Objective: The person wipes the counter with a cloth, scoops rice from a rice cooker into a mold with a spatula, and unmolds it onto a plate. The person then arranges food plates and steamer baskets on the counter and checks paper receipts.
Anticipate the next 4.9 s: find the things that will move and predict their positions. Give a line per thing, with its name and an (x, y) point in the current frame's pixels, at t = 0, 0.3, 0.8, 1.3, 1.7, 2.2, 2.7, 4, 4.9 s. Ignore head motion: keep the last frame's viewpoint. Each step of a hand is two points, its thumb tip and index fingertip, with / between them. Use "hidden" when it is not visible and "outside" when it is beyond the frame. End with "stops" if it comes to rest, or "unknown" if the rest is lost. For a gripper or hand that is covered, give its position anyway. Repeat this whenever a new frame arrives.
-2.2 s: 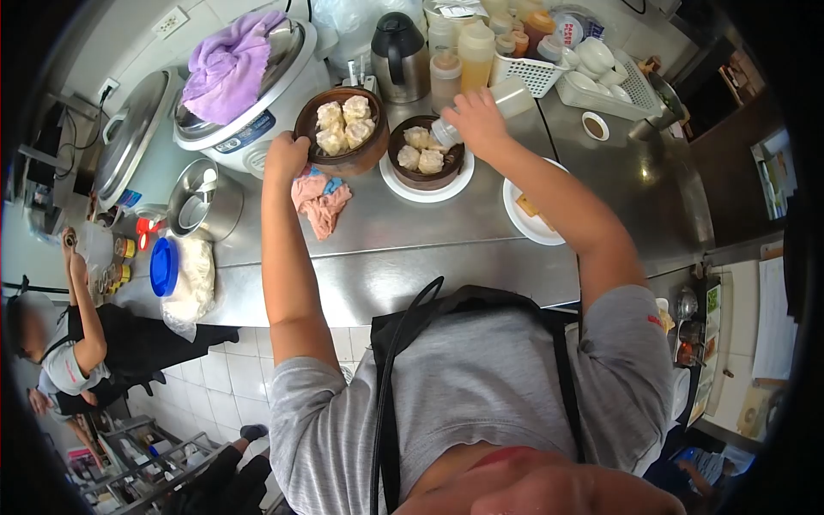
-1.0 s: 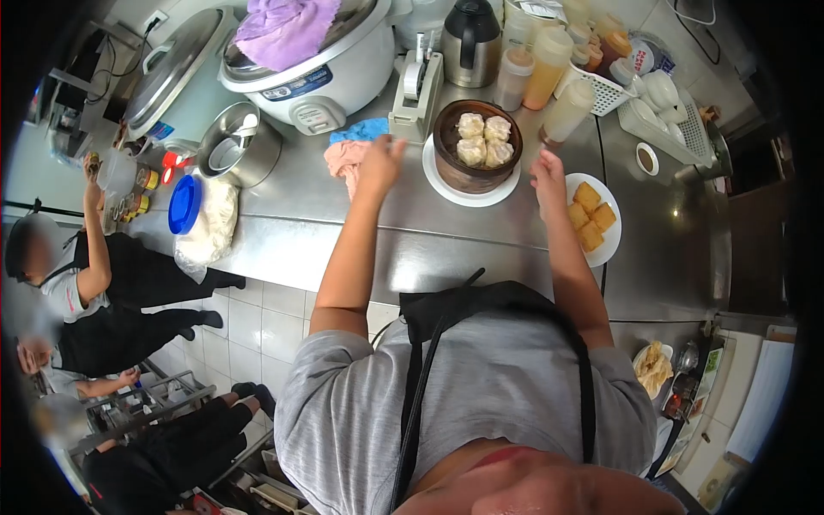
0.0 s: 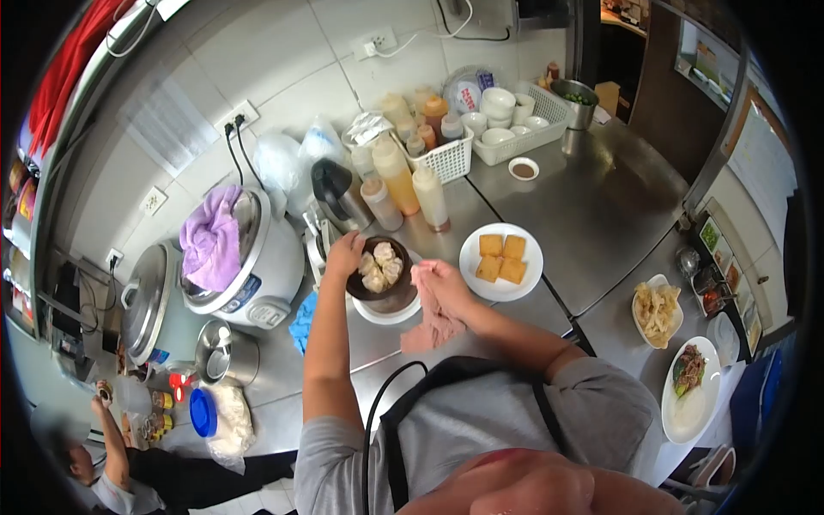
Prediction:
bamboo steamer basket of dumplings: (380, 269) (381, 279) (376, 287) (376, 297) (376, 297) (386, 301) (389, 299) (372, 312) (391, 286)
small white round underplate: (389, 309) (389, 309) (389, 309) (389, 309) (389, 309) (389, 309) (389, 309) (389, 309) (405, 324)
pink cloth: (431, 315) (427, 295) (436, 298) (438, 299) (438, 303) (435, 297) (445, 343) (435, 306) hidden
left hand: (361, 239)/(358, 236) (363, 254)/(364, 256) (349, 267)/(350, 267) (350, 283)/(349, 277) (353, 274)/(361, 268) (351, 306)/(346, 296) (408, 315)/(360, 297) (328, 346)/(345, 349) (327, 298)/(351, 285)
right hand: (423, 272)/(418, 267) (413, 243)/(411, 242) (393, 260)/(397, 263) (388, 261)/(388, 263) (399, 268)/(400, 269) (416, 315)/(419, 315) (432, 321)/(423, 321) (405, 272)/(406, 268) (434, 319)/(444, 282)

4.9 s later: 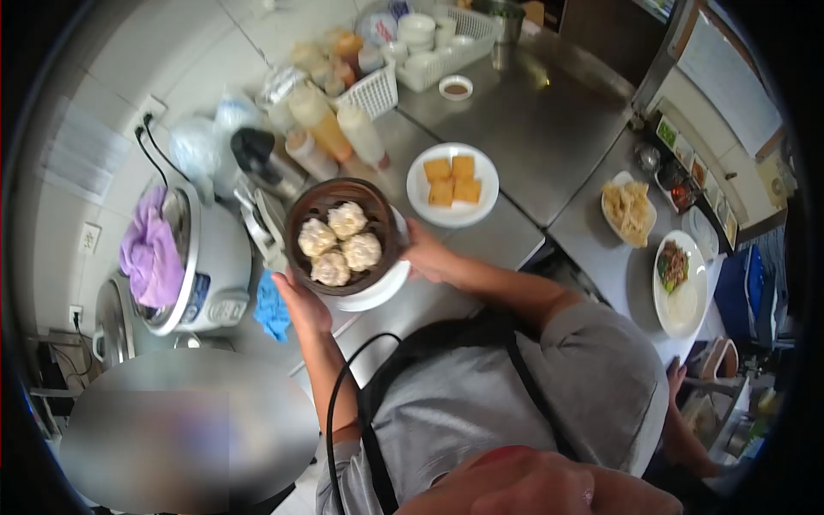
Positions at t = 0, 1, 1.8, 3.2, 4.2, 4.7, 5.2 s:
bamboo steamer basket of dumplings: (341, 238) (558, 83) (565, 57) stops
bamboo steamer basket of dumplings: hidden (563, 100) (563, 75) stops
small white round underplate: (367, 276) (560, 109) (560, 82) stops
pink cloth: hidden (386, 244) (386, 244) (386, 244) (386, 244) (369, 231) (523, 251)
large white plate of rice and beef stir-fry: (678, 283) (678, 283) (678, 283) (604, 178) (587, 163) stops
white dish of fried crackers: (627, 210) (627, 210) (627, 210) (530, 128) (515, 115) stops
left hand: (276, 272)/(298, 249) (412, 123)/(411, 123) (546, 158)/(539, 155) (503, 129)/(503, 126) (300, 256)/(290, 254) (300, 307)/(293, 298) (360, 237)/(359, 227)
right hand: (396, 261)/(397, 220) (559, 117)/(557, 121) (680, 109)/(677, 104) (631, 222)/(632, 214) (555, 215)/(549, 230) (368, 254)/(370, 237) (538, 262)/(537, 253)

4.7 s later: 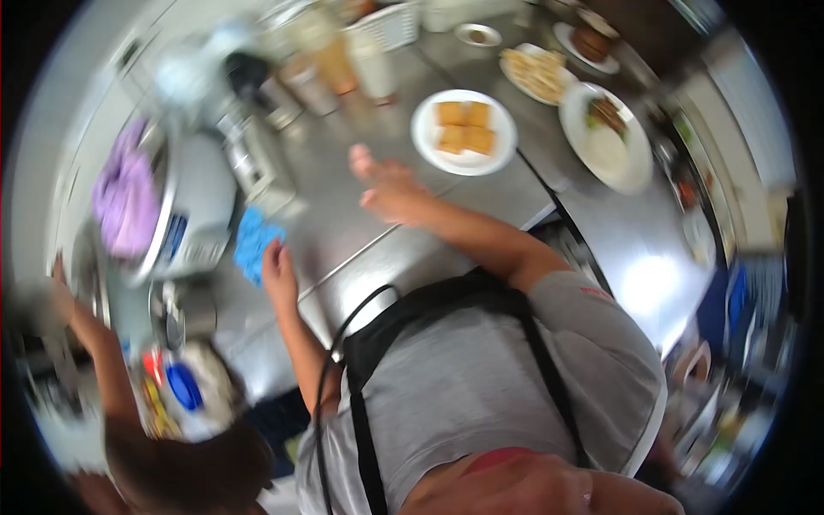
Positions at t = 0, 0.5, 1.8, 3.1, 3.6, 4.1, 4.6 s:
pink cloth: (367, 170) (528, 211) (644, 226) (641, 208) (661, 201) (663, 205) (665, 227)
large white plate of rice and beef stir-fry: (605, 136) (605, 136) (608, 136) (609, 160) (606, 161) (618, 186) (618, 186)
left hand: (284, 250)/(278, 239) (359, 174)/(359, 163) (564, 128)/(563, 113) (567, 125)/(565, 112) (565, 125)/(563, 113) (584, 141)/(576, 141) (641, 125)/(642, 120)
right hand: (365, 195)/(368, 176) (544, 226)/(544, 216) (671, 245)/(672, 241) (646, 147)/(642, 138) (645, 185)/(640, 183) (673, 186)/(668, 179) (675, 206)/(671, 197)

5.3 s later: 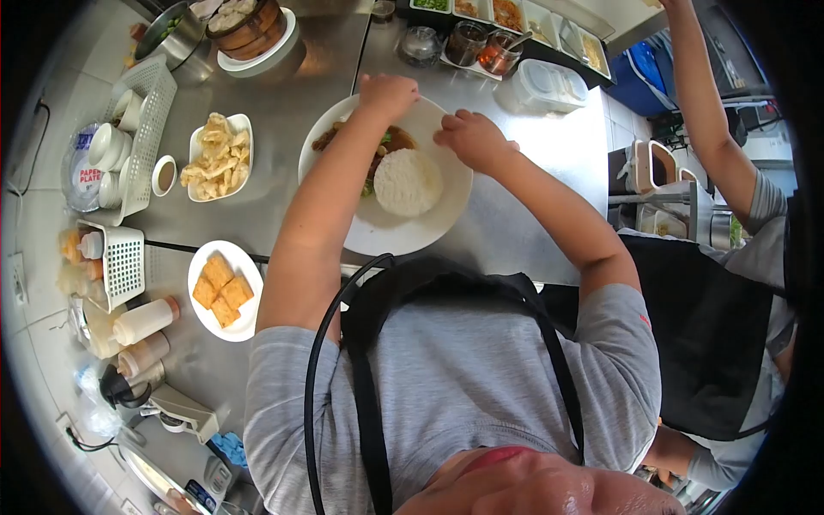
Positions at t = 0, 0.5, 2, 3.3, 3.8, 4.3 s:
pink cloth: (510, 147) (483, 199) (479, 197) (443, 260) (480, 194) hidden
large white plate of rice and beef stir-fry: (386, 174) (390, 168) (393, 163) (383, 152) (389, 167) (401, 151)
left hand: (416, 96)/(410, 96) (349, 98)/(342, 100) (321, 122)/(317, 126) (299, 142)/(297, 147) (344, 219)/(328, 193) (336, 211)/(324, 174)
right hand: (453, 146)/(445, 143) (475, 181)/(462, 184) (424, 222)/(419, 220) (416, 238)/(413, 238) (478, 199)/(479, 179) (419, 112)/(382, 118)

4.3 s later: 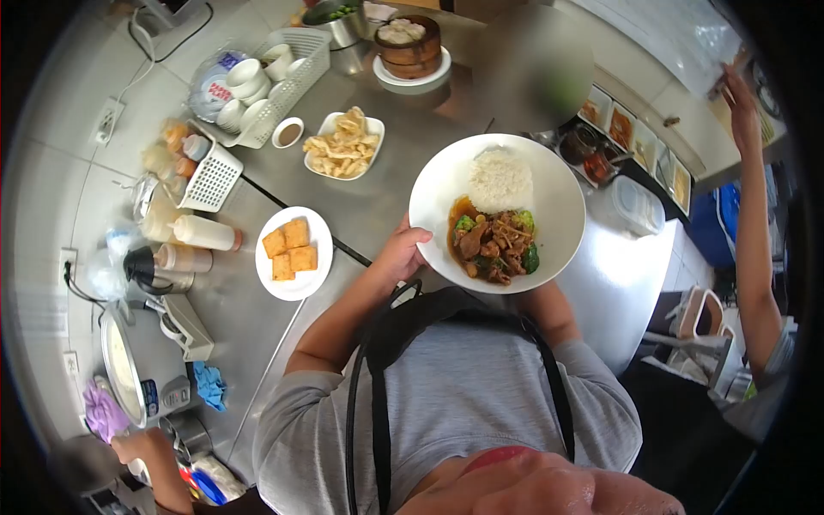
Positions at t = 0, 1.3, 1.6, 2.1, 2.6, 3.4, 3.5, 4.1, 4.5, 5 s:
translucent squeeze bottle: (205, 233) (205, 233) (213, 193) (365, 170) (369, 163) (227, 173) (211, 189) (204, 239) stops
large white plate of rice and beef stir-fry: (497, 212) (432, 181) stops
left hand: (428, 234)/(429, 202) (212, 222)/(183, 251) (231, 190)/(198, 181) (381, 171)/(400, 152) (392, 167)/(415, 144) (237, 175)/(207, 161) (221, 188)/(193, 181) (211, 227)/(185, 250) (202, 267)/(189, 294) (235, 309)/(215, 328)
right hand: (524, 187)/(495, 179) (541, 179)/(546, 165) (544, 179)/(547, 161) (544, 184)/(550, 173) (544, 181)/(548, 174) (544, 178)/(551, 161) (544, 177)/(549, 162) (545, 177)/(546, 160) (550, 180)/(552, 163) (549, 182)/(550, 167)

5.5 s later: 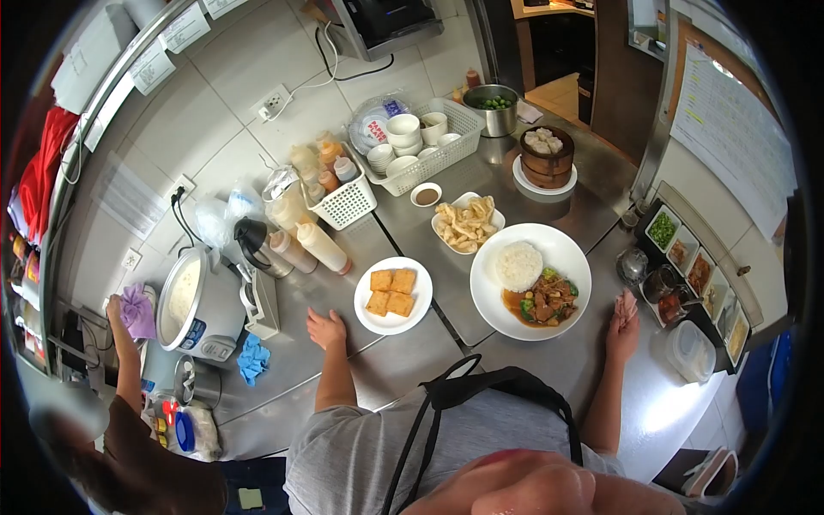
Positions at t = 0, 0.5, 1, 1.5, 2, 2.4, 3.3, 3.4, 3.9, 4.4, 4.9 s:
pink cloth: (624, 306) (619, 310) (613, 312) (620, 311) (620, 310) (620, 312) (615, 341) (597, 344) (325, 341) (214, 370) (210, 374)
left hand: (332, 312)/(308, 309) (333, 311)/(312, 308) (333, 314)/(323, 311) (335, 314)/(326, 311) (335, 313)/(327, 311) (335, 313)/(327, 312) (332, 314)/(324, 313) (331, 314)/(324, 313) (261, 350)/(250, 344) (278, 380)/(270, 370) (235, 376)/(226, 369)
right hand: (621, 315)/(628, 306) (619, 310)/(625, 296) (614, 308)/(620, 294) (618, 313)/(625, 301) (617, 314)/(627, 301) (618, 313)/(630, 302) (639, 311)/(650, 299) (637, 309)/(645, 297) (323, 330)/(324, 313) (246, 374)/(249, 368) (312, 366)/(316, 361)

